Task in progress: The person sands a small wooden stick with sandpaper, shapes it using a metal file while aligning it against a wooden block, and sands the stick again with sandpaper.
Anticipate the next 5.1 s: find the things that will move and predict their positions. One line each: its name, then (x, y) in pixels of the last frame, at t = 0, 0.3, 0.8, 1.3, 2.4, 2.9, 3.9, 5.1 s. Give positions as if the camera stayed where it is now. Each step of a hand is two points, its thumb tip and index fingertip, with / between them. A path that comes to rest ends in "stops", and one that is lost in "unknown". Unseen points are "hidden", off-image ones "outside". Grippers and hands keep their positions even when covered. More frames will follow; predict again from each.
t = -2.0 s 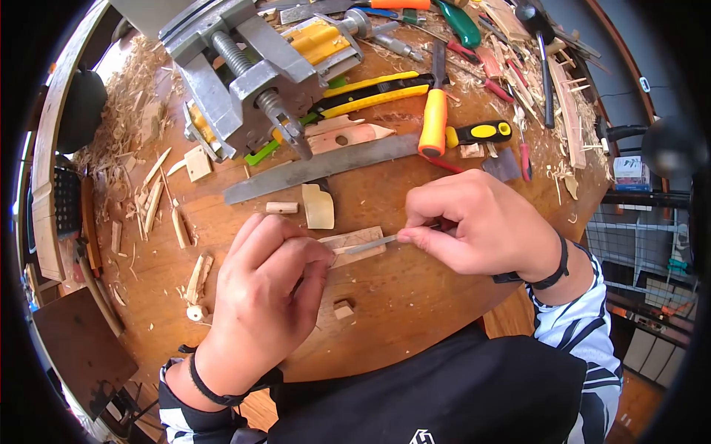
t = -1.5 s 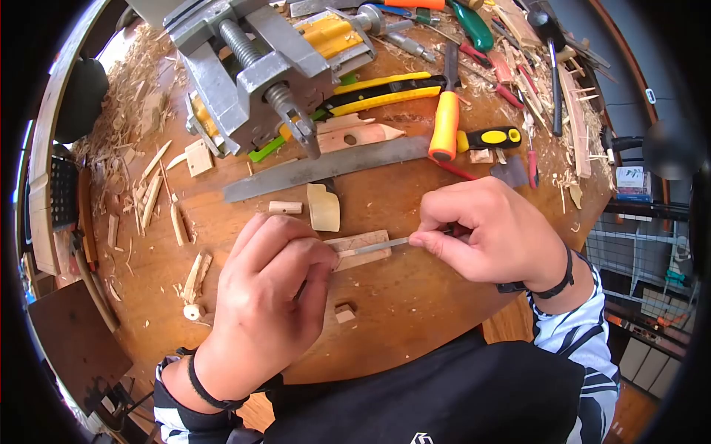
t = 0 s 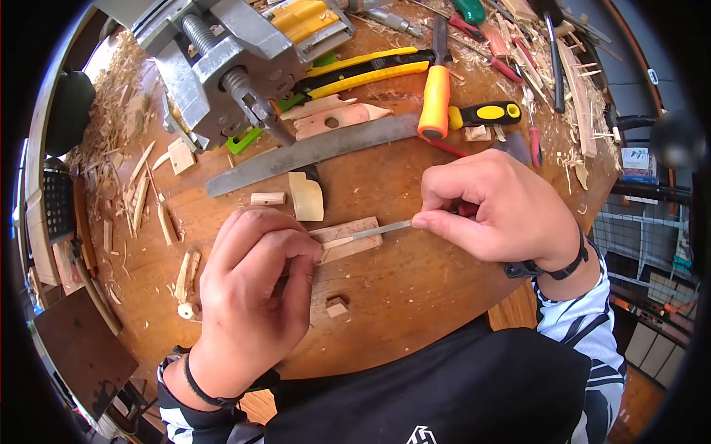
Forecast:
small thin wooden stick: (337, 242) (335, 243) (336, 243) (339, 244) (331, 246) (329, 249) (316, 252) (314, 253)
folded gray sandpaper strip: (382, 229) (374, 233) (372, 235) (390, 224) (380, 236) (381, 237) (367, 235) (359, 240)
right hand: (430, 223)/(451, 216) (425, 224)/(447, 218) (424, 224)/(451, 216) (433, 216)/(457, 209) (425, 225)/(436, 211) (420, 224)/(436, 210) (413, 226)/(427, 213) (409, 235)/(432, 224)

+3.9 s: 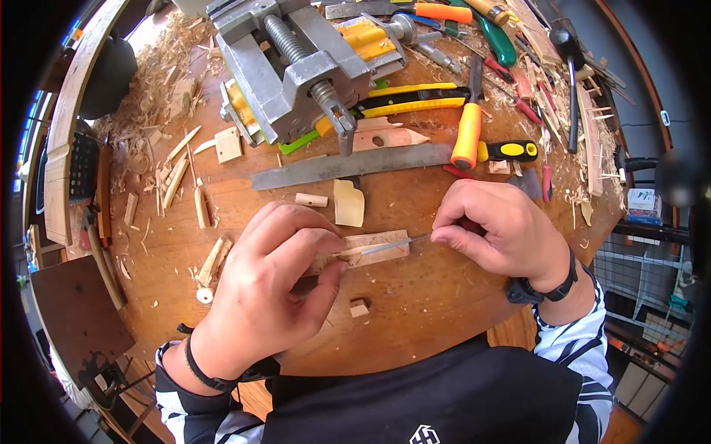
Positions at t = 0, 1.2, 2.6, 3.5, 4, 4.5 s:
right hand: (439, 238)/(452, 228) (433, 247)/(455, 238) (435, 247)/(462, 242) (435, 249)/(462, 242) (438, 250)/(465, 242) (444, 247)/(470, 239)

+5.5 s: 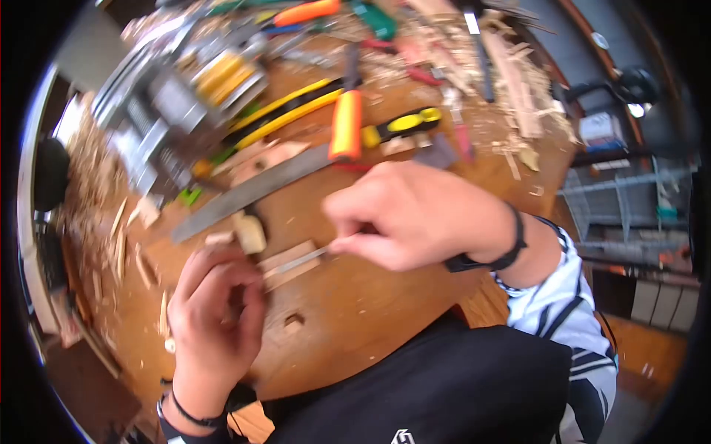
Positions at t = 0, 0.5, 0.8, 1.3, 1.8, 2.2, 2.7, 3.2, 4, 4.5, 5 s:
left hand: (246, 286)/(250, 284) (248, 287)/(254, 285) (243, 285)/(245, 285) (239, 287)/(241, 286) (240, 287)/(243, 286) (241, 286)/(244, 285) (244, 286)/(246, 284) (246, 289)/(248, 289) (274, 295)/(281, 294) unknown

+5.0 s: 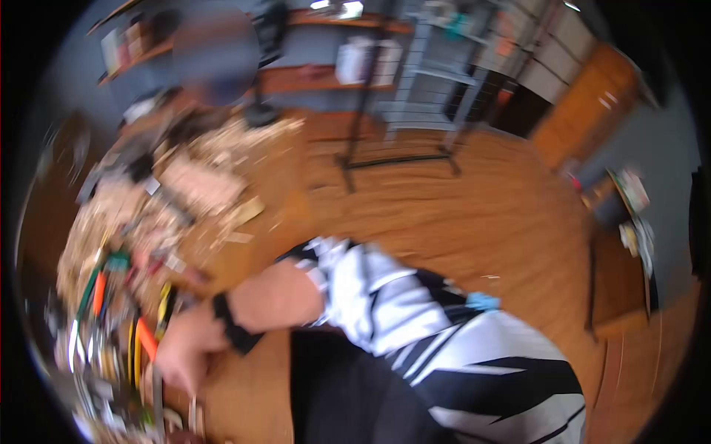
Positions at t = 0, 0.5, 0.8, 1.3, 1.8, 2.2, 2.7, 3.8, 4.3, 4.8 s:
right hand: (201, 397)/(197, 384) (194, 401)/(194, 384) (193, 399)/(194, 385) (195, 404)/(196, 390) (191, 401)/(191, 396) (189, 397)/(189, 389) (187, 396)/(183, 387) (188, 396)/(186, 386) (190, 395)/(190, 385) (192, 395)/(194, 384)

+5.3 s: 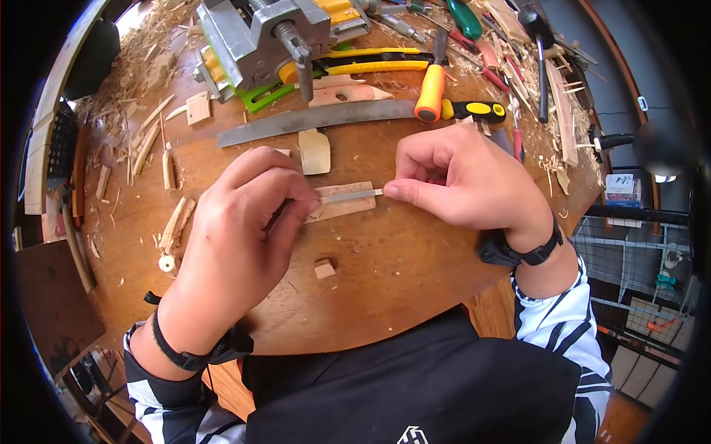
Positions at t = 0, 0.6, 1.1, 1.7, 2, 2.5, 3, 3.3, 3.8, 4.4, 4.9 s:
small thin wooden stick: (325, 200) (324, 202) (337, 197) (341, 196) (338, 197) (335, 201) stops

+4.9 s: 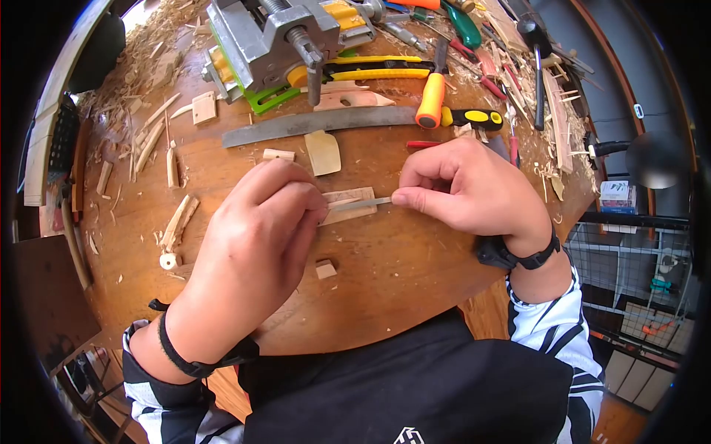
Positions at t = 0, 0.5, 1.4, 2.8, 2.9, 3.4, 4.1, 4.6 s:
small thin wooden stick: (337, 204) (332, 205) (333, 204) (279, 140) (270, 132) (268, 126) (269, 120) (265, 108)
folded gray sandpaper strip: (362, 204) (361, 202) (362, 201) (322, 146) (297, 163) hidden hidden hidden
left hand: (309, 211)/(313, 207) (309, 211)/(313, 207) (310, 212)/(314, 208) (269, 132)/(270, 132) (249, 118)/(254, 120) (277, 133)/(277, 103) (314, 142)/(315, 109) (190, 84)/(214, 71)
right hand: (404, 202)/(412, 201) (404, 196)/(413, 196) (401, 197)/(410, 195) (367, 161)/(372, 134) (329, 173)/(337, 144) (302, 155)/(305, 155) (311, 145)/(318, 152) (315, 141)/(326, 139)

